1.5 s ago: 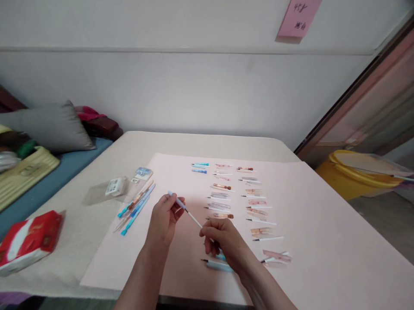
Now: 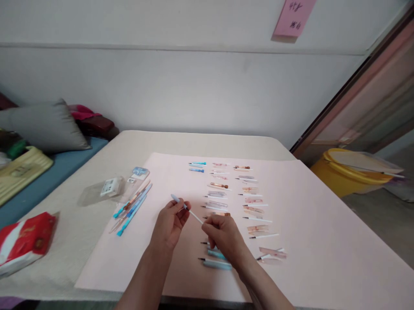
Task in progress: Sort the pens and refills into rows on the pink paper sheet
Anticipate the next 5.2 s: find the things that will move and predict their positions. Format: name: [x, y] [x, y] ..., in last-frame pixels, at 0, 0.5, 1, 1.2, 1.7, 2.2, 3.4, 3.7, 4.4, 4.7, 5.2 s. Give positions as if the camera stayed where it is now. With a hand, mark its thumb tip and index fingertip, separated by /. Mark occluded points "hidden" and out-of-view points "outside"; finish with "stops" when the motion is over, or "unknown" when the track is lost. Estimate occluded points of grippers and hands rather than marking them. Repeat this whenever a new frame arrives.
light blue pen barrel: [179, 201] [182, 203] [195, 209] [194, 209] [183, 205] [182, 206] [184, 205] [190, 209] [194, 209] [192, 184] [192, 176]
white pen refill: [195, 217] [197, 217] [203, 219] [203, 218] [197, 217] [198, 216] [201, 209] [200, 209] [197, 207] [195, 181] [194, 171]
left hand: [184, 201]/[182, 200] [188, 204]/[186, 203] [203, 213]/[202, 214] [202, 211]/[201, 212] [188, 205]/[186, 204] [184, 203]/[184, 203] [187, 204]/[188, 203] [196, 209]/[196, 210] [201, 211]/[199, 211] [191, 207]/[190, 207] [186, 203]/[185, 202]
right hand: [205, 226]/[206, 234] [205, 223]/[206, 231] [205, 222]/[205, 221] [205, 221]/[205, 221] [203, 226]/[207, 228] [205, 224]/[211, 228] [209, 216]/[211, 220] [206, 214]/[206, 221] [204, 215]/[200, 218] [202, 185]/[199, 187] [198, 176]/[197, 176]

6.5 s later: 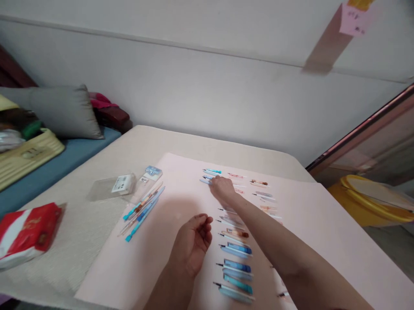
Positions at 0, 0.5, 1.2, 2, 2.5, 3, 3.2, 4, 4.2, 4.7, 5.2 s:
light blue pen front with refill: [150, 200] [150, 200] [149, 205] [227, 213] [217, 214] [219, 224] [221, 224] [226, 226] [226, 229] [228, 229] [216, 224]
blue pen rear barrel with dark blue end: [138, 218] [138, 218] [138, 216] [223, 249] [229, 246] [238, 263] [238, 264] [246, 267] [242, 268] [244, 268] [245, 271]
left hand: [207, 218]/[204, 215] [205, 216]/[206, 216] [201, 214]/[204, 216] [228, 224]/[229, 225] [219, 221]/[220, 219] [213, 217]/[214, 215] [215, 219]/[215, 217] [220, 222]/[220, 217] [218, 221]/[217, 222] [220, 221]/[220, 220] [211, 215]/[207, 218]
right hand: [214, 183]/[214, 183] [175, 202]/[173, 201] [162, 199]/[160, 200] [242, 227]/[238, 213] [229, 230]/[220, 236] [226, 241]/[222, 251] [227, 240]/[218, 251] [229, 238]/[225, 251] [226, 242]/[224, 254] [227, 242]/[224, 253] [226, 245]/[224, 257]

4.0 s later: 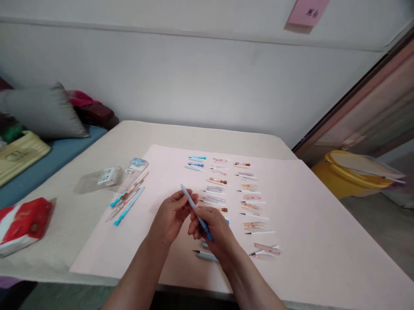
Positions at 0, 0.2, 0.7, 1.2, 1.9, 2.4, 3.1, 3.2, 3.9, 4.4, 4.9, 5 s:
light blue pen front with refill: [188, 196] [188, 198] [189, 198] [180, 196] [175, 196] [175, 196] [164, 203] [163, 204] [165, 198] [170, 201] stops
blue pen rear barrel with dark blue end: [204, 226] [202, 229] [203, 229] [204, 230] [209, 224] [208, 216] [201, 209] [199, 213] [197, 213] [204, 213] [199, 211] [194, 209]
tiny translucent pen plug: hidden hidden hidden hidden hidden hidden [181, 227] [181, 227] [181, 227] [184, 212] [187, 198] [189, 201]
left hand: [189, 196]/[190, 193] [188, 196]/[188, 198] [189, 196]/[191, 196] [183, 192]/[181, 195] [176, 191]/[174, 192] [176, 191]/[176, 192] [167, 197]/[167, 198] [166, 197]/[167, 198] [171, 203]/[169, 200] [181, 223]/[185, 225] [188, 198]/[186, 199] [189, 201]/[186, 200]
right hand: [196, 209]/[192, 219] [194, 212]/[191, 221] [195, 212]/[191, 221] [193, 214]/[191, 224] [200, 207]/[195, 217] [205, 199]/[198, 210] [205, 198]/[200, 204] [201, 201]/[197, 205] [195, 206]/[193, 211] [202, 204]/[199, 208] [198, 210]/[194, 214] [195, 211]/[191, 217]

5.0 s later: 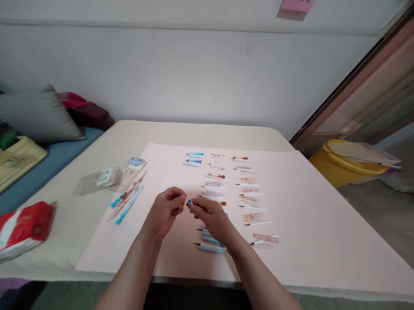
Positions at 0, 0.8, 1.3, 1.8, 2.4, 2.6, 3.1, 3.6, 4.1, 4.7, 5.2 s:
light blue pen front with refill: [166, 198] [166, 198] [166, 198] [166, 198] [167, 196] [167, 195] [170, 191] [170, 190] [166, 187] [169, 193] [162, 192]
blue pen rear barrel with dark blue end: [191, 204] [188, 206] [191, 214] [190, 211] [197, 200] [197, 201] [193, 204] [193, 204] [192, 205] [192, 206] [199, 199]
tiny translucent pen plug: [186, 196] [177, 192] hidden hidden hidden hidden hidden hidden hidden hidden hidden
left hand: [185, 197]/[183, 196] [176, 193]/[176, 189] [166, 190]/[167, 192] [161, 190]/[161, 193] [168, 203]/[164, 203] [166, 204]/[165, 202] [167, 201]/[168, 201] [174, 194]/[169, 196] [169, 191]/[164, 193] [168, 202]/[167, 200] [184, 196]/[187, 197]
right hand: [192, 206]/[189, 212] [190, 209]/[186, 210] [190, 215]/[183, 210] [190, 213]/[183, 209] [200, 193]/[196, 193] [200, 193]/[195, 194] [195, 195]/[190, 196] [194, 196]/[189, 197] [193, 197]/[188, 198] [192, 198]/[187, 199] [198, 204]/[192, 201]

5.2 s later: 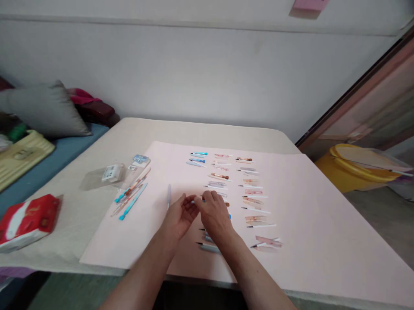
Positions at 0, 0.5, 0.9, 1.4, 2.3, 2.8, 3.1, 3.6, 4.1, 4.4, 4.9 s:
light blue pen front with refill: [169, 194] [169, 194] [169, 194] [170, 188] [171, 178] [168, 178] [165, 177] stops
left hand: [188, 195]/[191, 196] [182, 195]/[183, 193] [173, 192]/[173, 187] [172, 188]/[175, 188] [177, 183]/[174, 188] [175, 183]/[171, 188] [175, 183]/[171, 188] [176, 185]/[174, 190] [178, 186]/[175, 191] [175, 184]/[170, 190] [177, 185]/[173, 188]
right hand: [201, 204]/[196, 200] [201, 197]/[198, 195] [187, 198]/[185, 198] [189, 200]/[186, 204] [185, 202]/[186, 201] [186, 200]/[186, 198] [188, 199]/[188, 199] [189, 199]/[189, 200] [187, 204]/[187, 198] [187, 197]/[188, 196] [188, 196]/[190, 197]

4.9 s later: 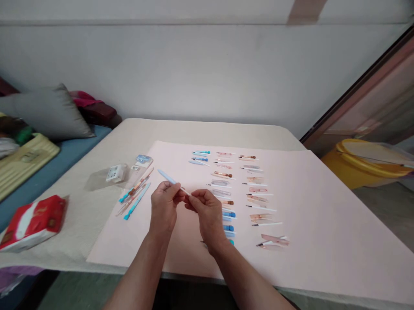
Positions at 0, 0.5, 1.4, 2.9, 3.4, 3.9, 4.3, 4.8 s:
light blue pen front with refill: [168, 177] [168, 177] [168, 176] [169, 176] [170, 176] [172, 177] [175, 189] hidden
left hand: [180, 183]/[177, 187] [180, 183]/[178, 188] [183, 183]/[180, 187] [181, 183]/[178, 186] [183, 184]/[180, 187] [183, 184]/[180, 187] [180, 201]/[176, 201] [185, 192]/[186, 196]
right hand: [191, 195]/[193, 196] [191, 196]/[192, 198] [192, 197]/[194, 196] [191, 199]/[195, 197] [192, 199]/[196, 198] [192, 200]/[196, 199] [207, 190]/[208, 186] [198, 198]/[196, 197]

